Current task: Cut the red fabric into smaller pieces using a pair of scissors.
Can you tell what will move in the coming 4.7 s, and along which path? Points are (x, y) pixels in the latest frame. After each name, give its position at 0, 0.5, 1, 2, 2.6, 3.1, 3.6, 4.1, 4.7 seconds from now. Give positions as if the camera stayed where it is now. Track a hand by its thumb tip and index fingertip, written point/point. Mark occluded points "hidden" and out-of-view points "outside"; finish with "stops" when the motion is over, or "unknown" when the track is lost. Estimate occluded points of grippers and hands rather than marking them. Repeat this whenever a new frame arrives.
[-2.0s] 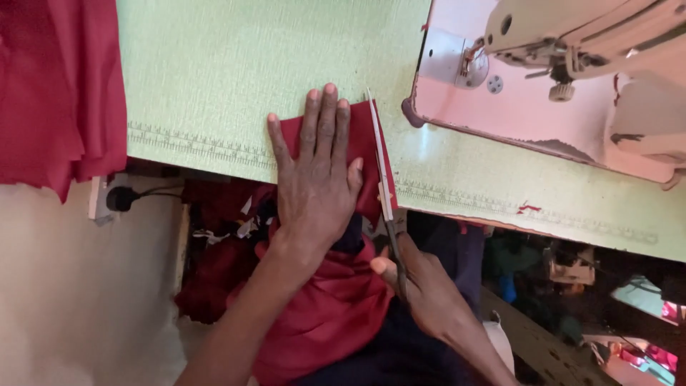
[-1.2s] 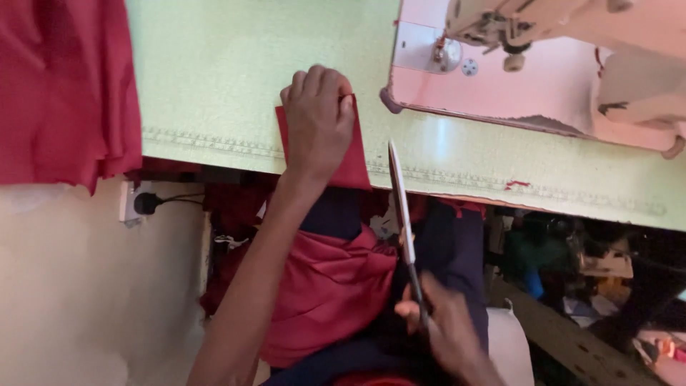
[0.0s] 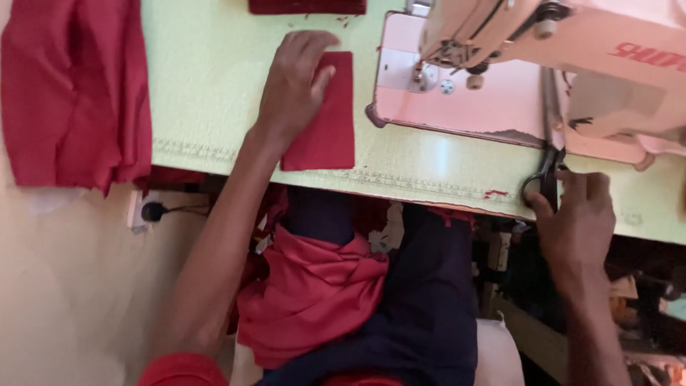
small folded red fabric piece: (322, 113) (313, 119) outside hidden hidden hidden hidden hidden hidden
red fabric strip: hidden hidden hidden (318, 244) (371, 260) (393, 255) (359, 268) (408, 336) (356, 185)
left hand: (330, 68)/(338, 43) (306, 155)/(301, 152) outside (306, 234)/(303, 230) (274, 251)/(268, 253) (383, 277)/(380, 258) (237, 232)/(232, 214) (351, 300)/(373, 285) (319, 56)/(306, 30)
right hand: (533, 195)/(562, 175) (308, 162)/(312, 156) outside (333, 257)/(331, 234) (468, 252)/(472, 243) (438, 267)/(434, 264) (459, 285)/(462, 283) (477, 372)/(500, 385) (402, 255)/(394, 246)

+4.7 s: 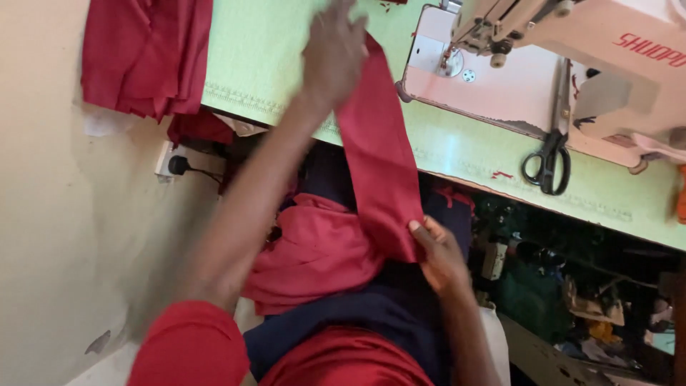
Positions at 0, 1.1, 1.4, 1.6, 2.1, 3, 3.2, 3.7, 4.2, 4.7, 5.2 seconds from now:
red fabric strip: (377, 150) (375, 107) (382, 93) (379, 77) (367, 103) (369, 96) (367, 75) (368, 74) (354, 72) (354, 75) (357, 79)
left hand: (362, 25)/(353, 2) (411, 241)/(395, 167) (385, 180)/(396, 171) (391, 127)/(396, 109) (379, 40)/(372, 38) (394, 86)/(391, 40) (391, 63)/(382, 18) (336, 77)/(318, 30) (305, 91)/(309, 81) (284, 91)/(305, 84) (303, 95)/(304, 91)
right hand: (411, 224)/(404, 216) (402, 202)/(401, 184) (415, 185)/(424, 141) (399, 158)/(394, 143) (389, 159)/(401, 155) (347, 195)/(376, 144) (377, 157)/(400, 120) (425, 134)/(417, 116) (430, 127)/(411, 119) stops

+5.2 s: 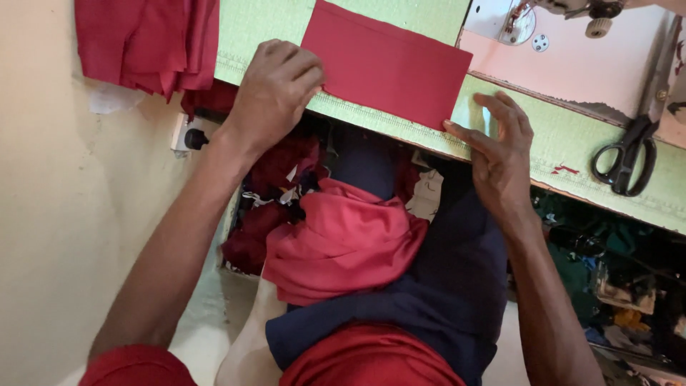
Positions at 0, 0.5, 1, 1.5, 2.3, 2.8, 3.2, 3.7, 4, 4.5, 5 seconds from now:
black-handled scissors: (645, 118) (655, 116) (529, 235) (441, 211) (438, 201) (434, 185) (436, 201) (431, 167) (428, 150) (461, 193) (523, 245)
red fabric strip: (386, 66) (465, 94) (474, 97) (477, 97) (478, 98) (469, 94) (466, 95) (467, 99) (467, 102) (491, 104) (446, 84)
left hand: (320, 83)/(321, 80) (409, 118)/(410, 123) (414, 124)/(412, 127) (422, 128)/(420, 128) (415, 121)/(414, 120) (409, 118)/(411, 117) (406, 120)/(406, 119) (405, 126)/(407, 125) (405, 131)/(402, 132) (416, 181)/(410, 182) (435, 114)/(447, 43)
right hand: (476, 129)/(448, 122) (591, 141)/(627, 123) (489, 263)/(480, 260) (426, 262)/(425, 280) (423, 257)/(429, 278) (433, 245)/(422, 258) (436, 258)/(420, 273) (421, 224)/(433, 250) (417, 206)/(421, 232) (451, 252)/(449, 274) (494, 284)/(472, 299)

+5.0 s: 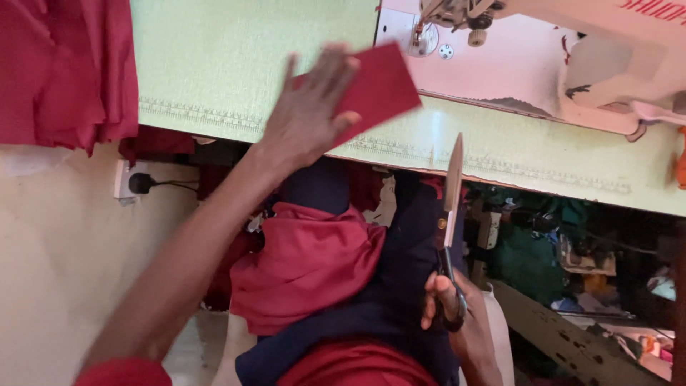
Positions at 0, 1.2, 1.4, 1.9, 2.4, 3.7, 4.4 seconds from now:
black-handled scissors: (447, 231) (394, 197) (393, 196) (398, 197) (393, 173) (419, 155) (478, 176)
red fabric strip: (359, 94) (329, 89) (330, 88) (333, 88) (335, 96) (347, 119) (348, 118)
left hand: (358, 122)/(355, 57) (364, 110)/(337, 68) (365, 110)/(337, 68) (363, 108)/(341, 67) (365, 115)/(343, 73) (355, 83)/(347, 59) (358, 68)/(329, 13)
right hand: (440, 271)/(427, 289) (376, 270)/(411, 268) (376, 269)/(410, 266) (386, 265)/(405, 282) (375, 243)/(409, 252) (408, 230)/(447, 213) (455, 228)/(457, 234)

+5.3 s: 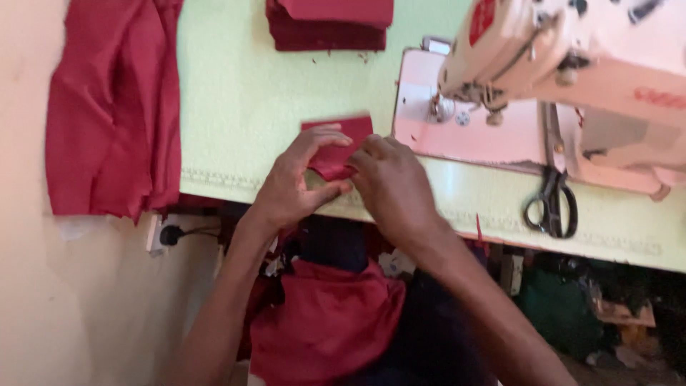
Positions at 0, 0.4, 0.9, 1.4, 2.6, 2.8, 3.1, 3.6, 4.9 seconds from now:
red fabric strip: (338, 145) outside outside hidden hidden hidden hidden hidden hidden
red fabric strip: hidden hidden hidden hidden (373, 337) (381, 330) (409, 370) (375, 223) (374, 209)
left hand: (357, 187)/(349, 147) outside outside unknown
right hand: (353, 177)/(348, 166) outside (405, 45)/(420, 41) (419, 271)/(416, 269) (405, 326)/(409, 304) (398, 327)/(395, 315) outside/(493, 380) (402, 322)/(391, 303) (399, 271)/(409, 265)

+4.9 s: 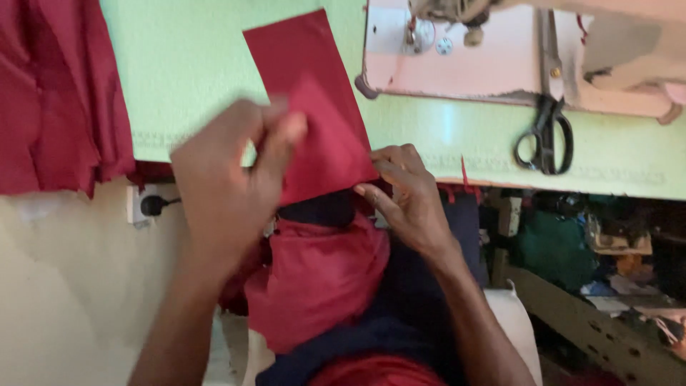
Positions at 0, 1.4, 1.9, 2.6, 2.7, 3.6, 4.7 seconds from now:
red fabric strip: (316, 118) (308, 87) (299, 93) (286, 99) (286, 98) (292, 91) (303, 104)
left hand: (303, 121)/(290, 138) (347, 93)/(324, 32) (342, 76)/(295, 31) (291, 90)/(242, 50) (292, 87)/(242, 49) (249, 118)/(252, 108) (229, 122)/(253, 112)
right hand: (357, 188)/(369, 182) (371, 206)/(374, 173) (453, 200)/(449, 183) (382, 144)/(378, 124) (356, 169)/(345, 145) (408, 136)/(377, 120) (404, 131)/(376, 134)

